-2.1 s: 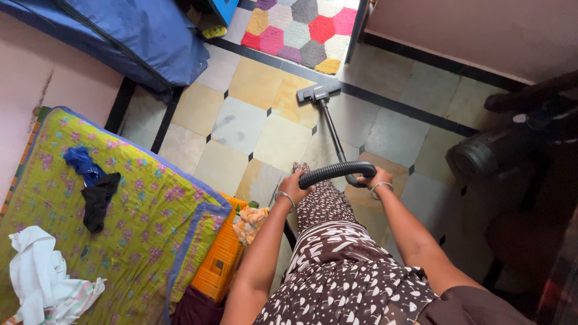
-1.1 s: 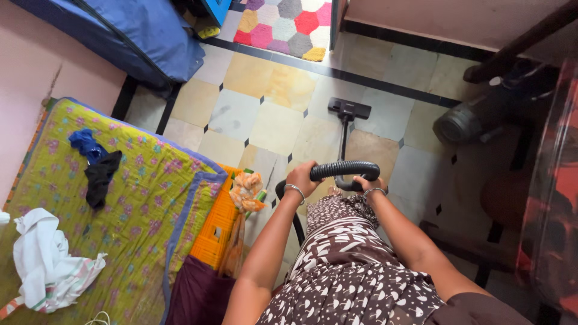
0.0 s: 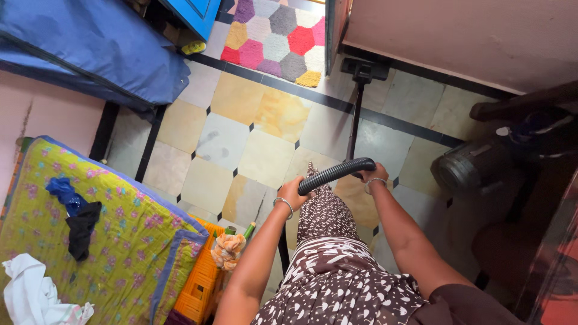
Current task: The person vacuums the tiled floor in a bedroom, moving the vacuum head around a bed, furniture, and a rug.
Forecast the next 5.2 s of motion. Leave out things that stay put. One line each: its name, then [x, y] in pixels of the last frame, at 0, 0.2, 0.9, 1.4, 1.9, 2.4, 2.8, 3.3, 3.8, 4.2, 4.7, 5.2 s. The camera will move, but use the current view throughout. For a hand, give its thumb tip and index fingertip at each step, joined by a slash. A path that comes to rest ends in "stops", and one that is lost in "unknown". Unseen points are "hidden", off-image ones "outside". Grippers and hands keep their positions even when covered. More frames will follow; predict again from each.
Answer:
vacuum cleaner with black hose and wand: [354, 131] [353, 136] [345, 178] [345, 186] [344, 155] [345, 158] [340, 152] [313, 124] [277, 102] [253, 99] [254, 98] [247, 98]
left hand: [315, 196]/[304, 185] [315, 200]/[306, 188] [316, 228]/[306, 216] [315, 233]/[309, 220] [313, 215]/[305, 202] [318, 207]/[307, 197] [321, 212]/[309, 200] [298, 195]/[285, 187] [275, 173]/[263, 174] [275, 164]/[267, 171] [280, 163]/[271, 169] [275, 166]/[265, 170]
right hand: [355, 167]/[365, 166] [354, 173]/[367, 168] [354, 215]/[363, 210] [363, 226]/[369, 217] [367, 202]/[371, 189] [376, 205]/[379, 194] [377, 195]/[374, 181] [359, 153]/[350, 143] [320, 127]/[314, 117] [297, 110]/[291, 102] [293, 105]/[290, 96] [288, 109]/[283, 98]

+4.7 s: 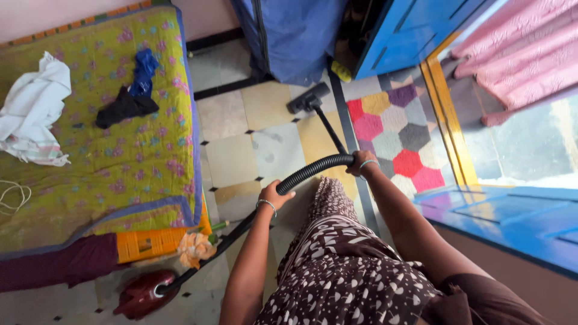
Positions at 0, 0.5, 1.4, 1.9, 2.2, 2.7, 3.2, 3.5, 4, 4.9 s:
vacuum cleaner with black hose and wand: [332, 134] [328, 127] [327, 132] [363, 150] [387, 168] [401, 146] [407, 131] [411, 131] [414, 107] [418, 93]
left hand: [294, 194]/[282, 189] [288, 192]/[277, 184] [287, 188]/[276, 183] [321, 193]/[310, 183] [344, 211]/[335, 201] [365, 195]/[354, 185] [386, 171]/[376, 160] [397, 162]/[385, 153] [394, 133]/[385, 123] [378, 127]/[371, 115]
right hand: [349, 169]/[353, 161] [343, 168]/[349, 157] [339, 175]/[348, 166] [373, 197]/[384, 189] [387, 225]/[400, 216] [404, 200]/[416, 193] [417, 184]/[427, 178] [423, 186]/[431, 180] [416, 158]/[428, 153] [424, 148]/[433, 139]

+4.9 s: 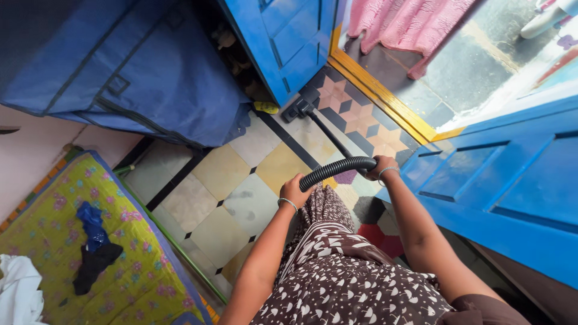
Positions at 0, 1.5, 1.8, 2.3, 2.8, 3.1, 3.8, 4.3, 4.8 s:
vacuum cleaner with black hose and wand: [332, 139] [355, 122] [356, 117] [359, 148] [372, 177] [373, 170] [376, 125] [369, 116] [378, 147]
left hand: [316, 187]/[305, 179] [327, 180]/[318, 172] [327, 179]/[318, 171] [329, 195]/[321, 185] [351, 212]/[347, 200] [347, 208]/[341, 195] [340, 190]/[331, 174] [332, 186]/[323, 176] [338, 200]/[330, 187]
right hand: [367, 177]/[370, 164] [380, 162]/[387, 151] [382, 156]/[385, 143] [383, 188]/[391, 177] [397, 229]/[407, 221] [393, 218]/[404, 211] [400, 163]/[405, 153] [391, 153]/[394, 144] [394, 187]/[402, 176]

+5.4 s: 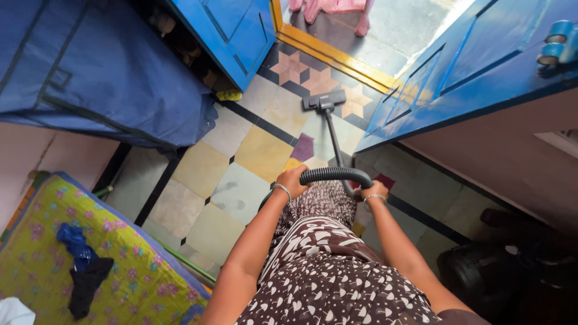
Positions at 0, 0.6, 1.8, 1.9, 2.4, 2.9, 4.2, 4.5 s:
vacuum cleaner with black hose and wand: [335, 144] [332, 141] [345, 136] [346, 142] [342, 165] [353, 148] [356, 145] [347, 170]
left hand: [312, 184]/[307, 171] [299, 171]/[293, 160] [310, 174]/[319, 154] [312, 179]/[322, 160] [317, 188]/[330, 172] [318, 177]/[329, 160] [312, 173]/[325, 160] [313, 194]/[323, 184]
right hand: [353, 189]/[365, 185] [330, 181]/[338, 181] [340, 176]/[349, 176] [340, 184]/[349, 185] [335, 210]/[343, 213] [342, 194]/[348, 198] [344, 192]/[352, 196] [339, 221]/[346, 224]

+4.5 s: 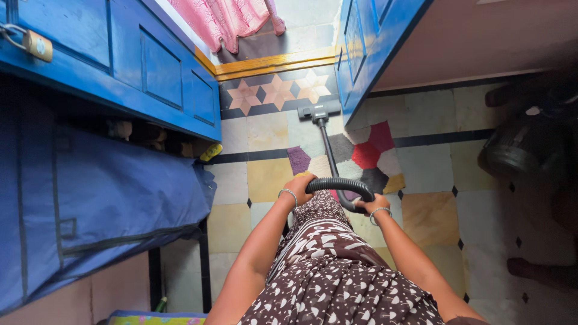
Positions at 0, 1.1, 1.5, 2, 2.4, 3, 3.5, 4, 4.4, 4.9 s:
vacuum cleaner with black hose and wand: [330, 155] [330, 135] [326, 109] [325, 113] [330, 116] [327, 142] [330, 151] [314, 123] [295, 99] [270, 83]
left hand: [313, 194]/[316, 180] [310, 190]/[304, 175] [308, 183]/[302, 168] [305, 183]/[298, 169] [310, 180]/[304, 168] [319, 194]/[308, 183] [320, 205]/[315, 194] [307, 179]/[295, 171] [297, 156]/[284, 153] [286, 150]/[272, 148]
right hand: [352, 202]/[361, 200] [353, 181]/[365, 169] [364, 154]/[364, 135] [362, 159]/[361, 142] [367, 161]/[365, 148] [360, 179]/[362, 170] [369, 188]/[368, 177] [355, 149]/[352, 139] [338, 117]/[335, 108] [310, 97]/[303, 88]

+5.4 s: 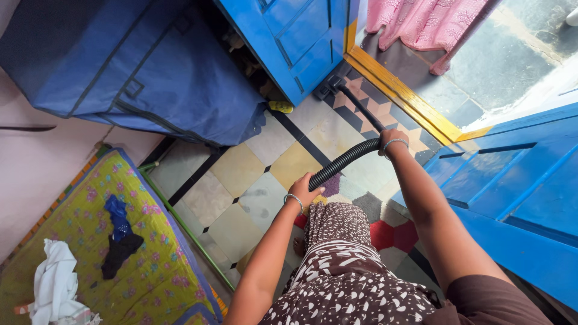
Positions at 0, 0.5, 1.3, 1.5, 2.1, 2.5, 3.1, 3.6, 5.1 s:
vacuum cleaner with black hose and wand: [366, 113] [371, 120] [373, 181] [369, 196] [369, 188] [365, 154] [370, 163] [362, 201] [360, 179]
left hand: [324, 190]/[314, 176] [327, 194]/[318, 181] [318, 233]/[316, 215] [310, 244]/[307, 225] [313, 257]/[306, 235] [318, 229]/[305, 214] [323, 235]/[312, 223] [310, 259]/[301, 244] [327, 250]/[314, 240]
right hand: [383, 155]/[385, 143] [387, 166]/[392, 152] [375, 230]/[384, 217] [367, 248]/[374, 233] [376, 241]/[375, 228] [372, 204]/[374, 190] [380, 220]/[377, 201] [370, 257]/[369, 233] [383, 229]/[376, 210]

